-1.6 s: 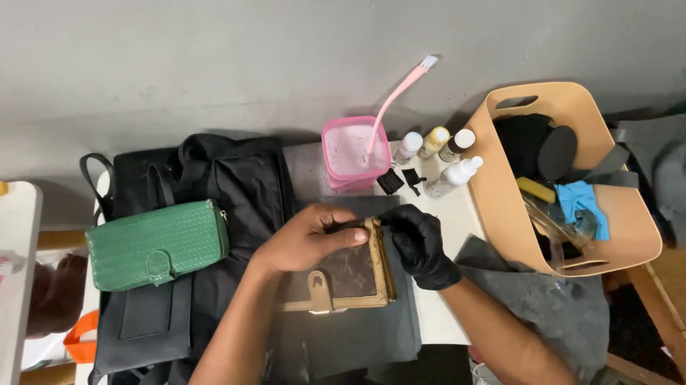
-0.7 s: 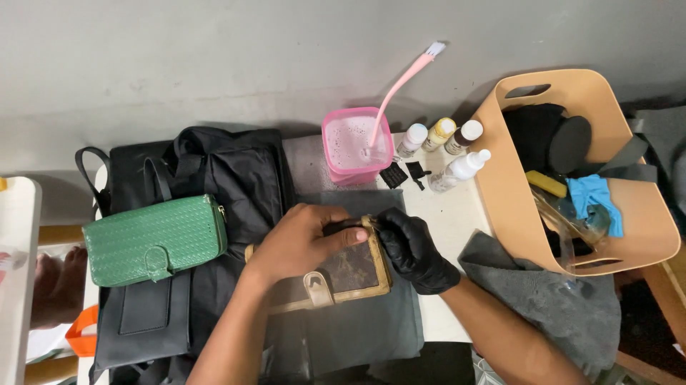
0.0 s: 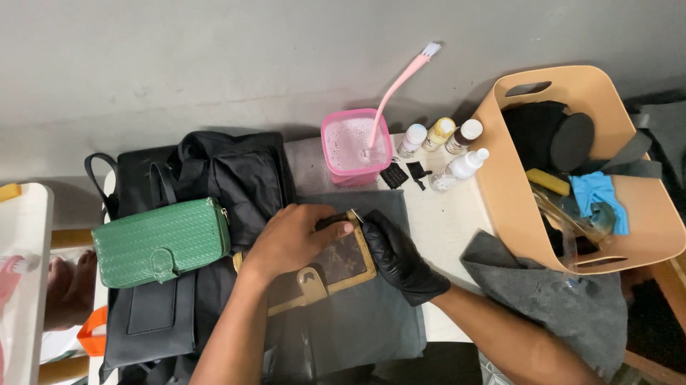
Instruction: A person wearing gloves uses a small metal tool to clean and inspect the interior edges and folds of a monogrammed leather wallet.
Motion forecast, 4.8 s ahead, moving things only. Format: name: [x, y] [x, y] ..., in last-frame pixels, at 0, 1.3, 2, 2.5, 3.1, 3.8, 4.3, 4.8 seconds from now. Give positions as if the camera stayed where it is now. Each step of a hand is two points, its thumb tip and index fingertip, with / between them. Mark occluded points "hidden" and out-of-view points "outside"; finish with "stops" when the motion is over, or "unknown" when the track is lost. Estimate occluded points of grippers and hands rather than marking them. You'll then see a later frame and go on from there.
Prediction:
brown monogrammed leather wallet: [311, 265] [312, 266] [312, 266] [312, 284] [341, 270] [343, 270] [331, 268] [333, 267]
small metal thread snips: [358, 217] [360, 219] [367, 208] [382, 206] [403, 203] [411, 205] hidden hidden
left hand: [344, 224]/[336, 238] [349, 226]/[340, 243] [346, 226]/[337, 243] [335, 249]/[335, 255] [369, 239]/[359, 247] [370, 240]/[360, 248] [355, 234]/[339, 241] [355, 235]/[338, 240]
right hand: [365, 230]/[366, 212] [374, 226]/[368, 213] [372, 236]/[374, 213] [400, 242]/[400, 219] [388, 234]/[386, 215] [397, 216]/[391, 211] [377, 227]/[371, 204] [381, 226]/[375, 208]

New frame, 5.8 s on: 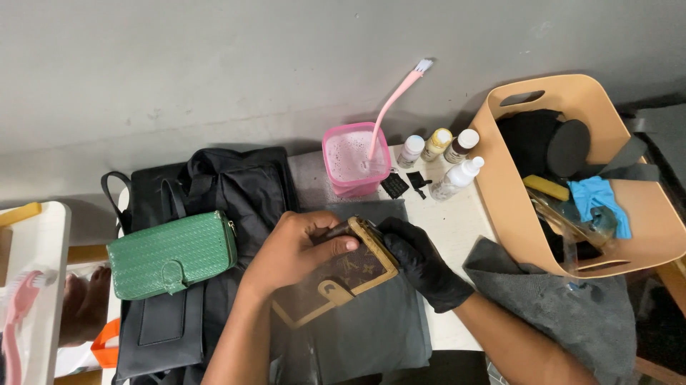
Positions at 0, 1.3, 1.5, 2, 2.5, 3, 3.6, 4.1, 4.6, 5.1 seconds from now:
brown monogrammed leather wallet: [332, 275] [332, 274] [327, 254] [332, 225] [295, 229] [276, 232] [311, 268] [312, 264] [330, 283] [333, 279]
small metal thread snips: [373, 227] [402, 212] [407, 210] [406, 216] [404, 216] [397, 226] [399, 272] [393, 262] [385, 248] [376, 239]
left hand: [352, 242]/[337, 247] [352, 242]/[336, 248] [336, 210]/[331, 221] [274, 186]/[294, 171] [253, 254]/[250, 139] [224, 257]/[228, 138] [285, 310]/[338, 191] [304, 308]/[366, 201] [342, 271]/[332, 214] [352, 260]/[331, 215]
right hand: [376, 236]/[370, 229] [387, 230]/[381, 226] [415, 223]/[394, 225] [366, 241]/[388, 242] [385, 230]/[377, 227] [369, 247]/[364, 232] [374, 283]/[399, 271] [403, 288]/[380, 263] [388, 257]/[385, 239] [389, 247]/[375, 235]

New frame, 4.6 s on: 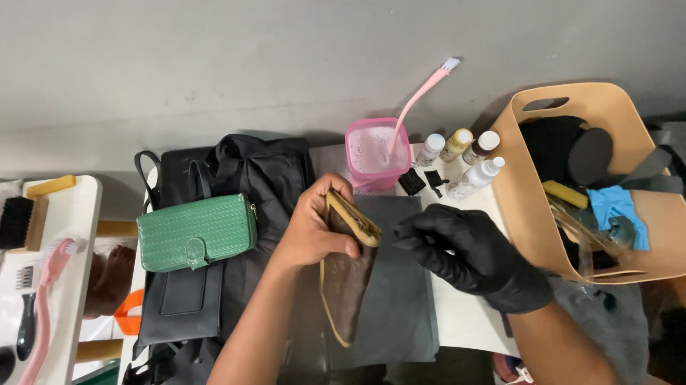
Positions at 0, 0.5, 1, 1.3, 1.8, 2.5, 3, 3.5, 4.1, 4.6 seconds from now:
brown monogrammed leather wallet: [348, 267] [352, 263] [353, 264] [355, 264] [358, 264] [364, 255] [365, 255] [367, 257] [373, 269] [364, 269]
small metal thread snips: [405, 236] [396, 229] [395, 230] [394, 229] [404, 205] [413, 216] [410, 214] [427, 183] [452, 194] [448, 180]
left hand: [361, 256]/[354, 203] [371, 246]/[353, 203] [373, 247]/[352, 205] [375, 249]/[354, 205] [378, 244]/[356, 206] [378, 233]/[361, 207] [379, 233]/[362, 207] [382, 241]/[368, 209] [337, 248]/[394, 212] [327, 254]/[415, 251]
right hand: [408, 245]/[406, 228] [408, 238]/[395, 225] [408, 235]/[397, 227] [405, 235]/[393, 227] [415, 216]/[404, 207] [424, 225]/[432, 227] [421, 222]/[431, 231] [426, 198]/[423, 183] [408, 230]/[442, 217] [411, 212]/[442, 202]

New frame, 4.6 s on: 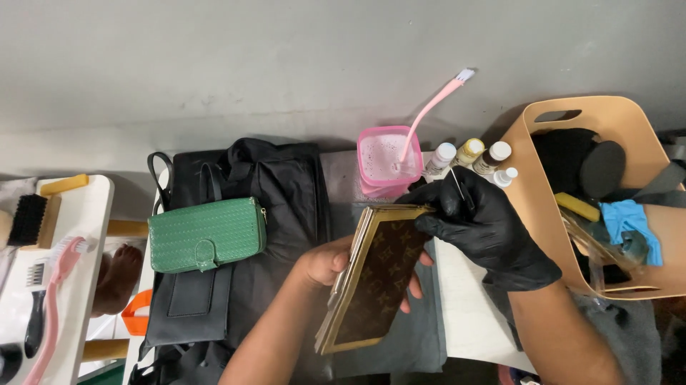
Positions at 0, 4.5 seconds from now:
brown monogrammed leather wallet: [375, 278] [441, 196]
small metal thread snips: [461, 190] [546, 156]
left hand: [339, 262]/[426, 261] outside
right hand: [423, 221]/[455, 212] [479, 211]/[518, 186]

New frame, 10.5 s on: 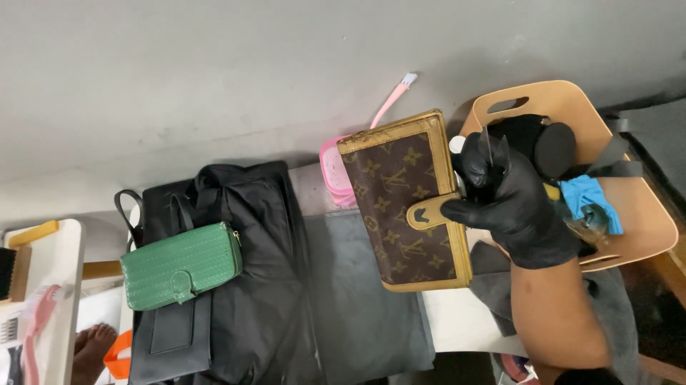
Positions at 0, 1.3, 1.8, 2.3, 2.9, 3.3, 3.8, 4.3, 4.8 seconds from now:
brown monogrammed leather wallet: [405, 203] [413, 212] [420, 204] [413, 202] [415, 240] [378, 224] [398, 246] [406, 250] [404, 254]
small metal thread snips: [494, 153] [490, 163] [506, 153] [508, 156] [534, 206] [496, 226] [451, 249] [435, 260] [425, 259]
right hand: [442, 210]/[483, 180] [432, 214]/[474, 191] [452, 208]/[496, 180] [452, 214]/[499, 186] [463, 244]/[498, 217] [473, 235]/[485, 219] [452, 268]/[445, 205] [446, 275]/[436, 227] [442, 276]/[435, 230]

